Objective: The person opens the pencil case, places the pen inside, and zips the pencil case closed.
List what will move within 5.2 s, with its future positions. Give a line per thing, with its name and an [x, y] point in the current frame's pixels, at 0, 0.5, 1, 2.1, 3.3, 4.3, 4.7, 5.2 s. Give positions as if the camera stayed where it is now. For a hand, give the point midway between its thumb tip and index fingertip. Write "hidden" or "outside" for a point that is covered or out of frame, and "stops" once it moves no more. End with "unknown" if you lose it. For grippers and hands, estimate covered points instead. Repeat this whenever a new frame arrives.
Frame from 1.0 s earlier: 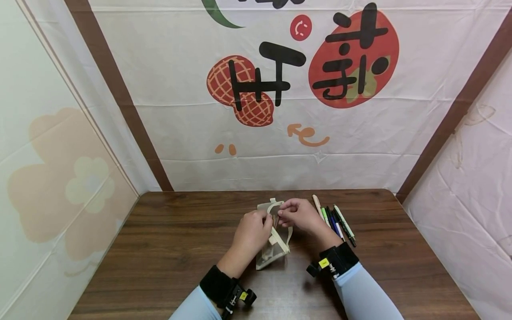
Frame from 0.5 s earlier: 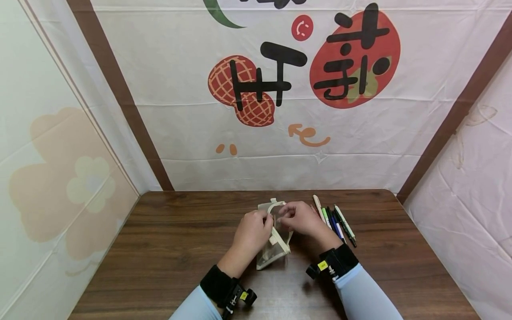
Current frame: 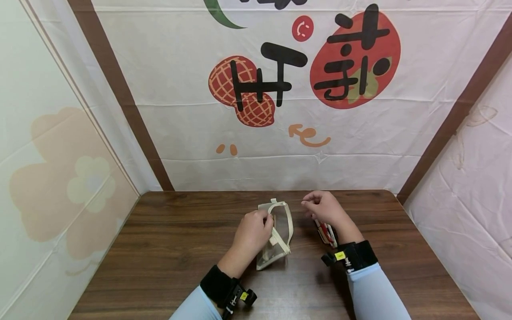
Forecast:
pale mint pen: [346, 224] [346, 224] [346, 224] [346, 224] [341, 214] [294, 216] [278, 226] [280, 229]
right hand: [292, 202] [315, 199] [330, 203] [329, 213] [328, 196] [287, 199] [270, 212] [272, 218]

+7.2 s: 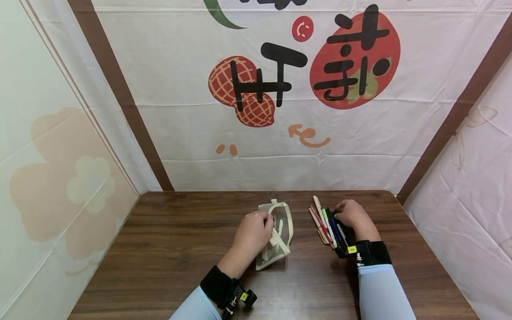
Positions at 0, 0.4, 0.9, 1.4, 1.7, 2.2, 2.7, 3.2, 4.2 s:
slim black gel pen: [344, 229] [344, 229] [343, 226] [337, 217] [320, 215] [294, 218] [279, 227] stops
right hand: [326, 213] [325, 213] [329, 208] [322, 198] [310, 195] [289, 200] [269, 214] [278, 211] [311, 204]

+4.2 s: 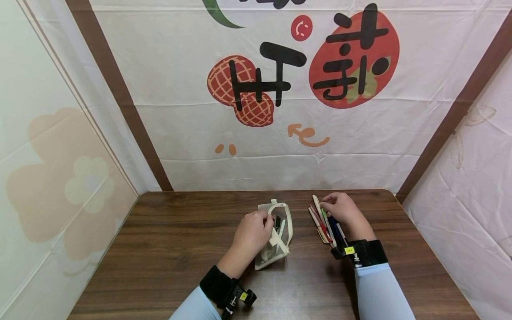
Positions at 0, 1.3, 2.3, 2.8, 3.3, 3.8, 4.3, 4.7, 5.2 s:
white marker with black cap: [340, 229] [341, 229] [340, 226] [312, 215] [283, 219] [276, 227] hidden hidden hidden
right hand: [310, 204] [321, 214] [321, 206] [307, 192] [283, 201] [266, 214] [282, 208] [306, 204] [320, 211]

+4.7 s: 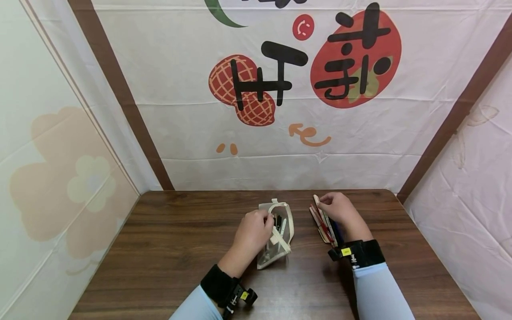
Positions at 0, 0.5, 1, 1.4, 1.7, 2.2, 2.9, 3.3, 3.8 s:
blue and black pen: [337, 229] [337, 229] [337, 229] [337, 229] [337, 228] [336, 226] [334, 215] [320, 214] [302, 212]
right hand: [307, 203] [321, 210] [323, 215] [322, 214] [323, 212] [321, 211] [321, 199] [309, 193] [296, 193]

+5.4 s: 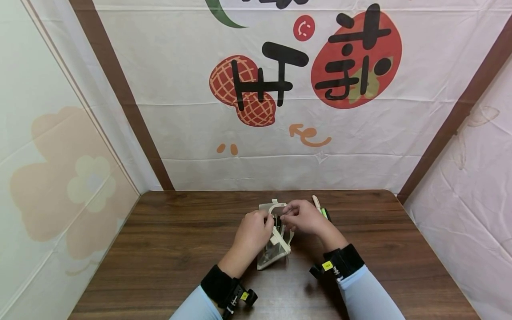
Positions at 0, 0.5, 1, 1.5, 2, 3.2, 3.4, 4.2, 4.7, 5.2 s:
thick black pen: [329, 217] [329, 217] [329, 217] [329, 217] [333, 227] [331, 221] [330, 218] [296, 218] [280, 222] [278, 222]
right hand: [273, 216] [295, 206] [316, 210] [320, 215] [318, 216] [318, 210] [316, 203] [287, 200] [270, 212] [265, 221]

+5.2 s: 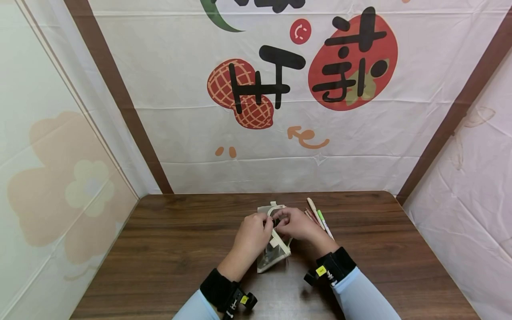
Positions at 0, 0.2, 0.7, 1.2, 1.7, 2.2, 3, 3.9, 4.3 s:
right hand: [265, 224] [266, 225] [274, 219] [299, 207] [314, 211] [312, 217] [312, 217] [313, 212] [313, 203]

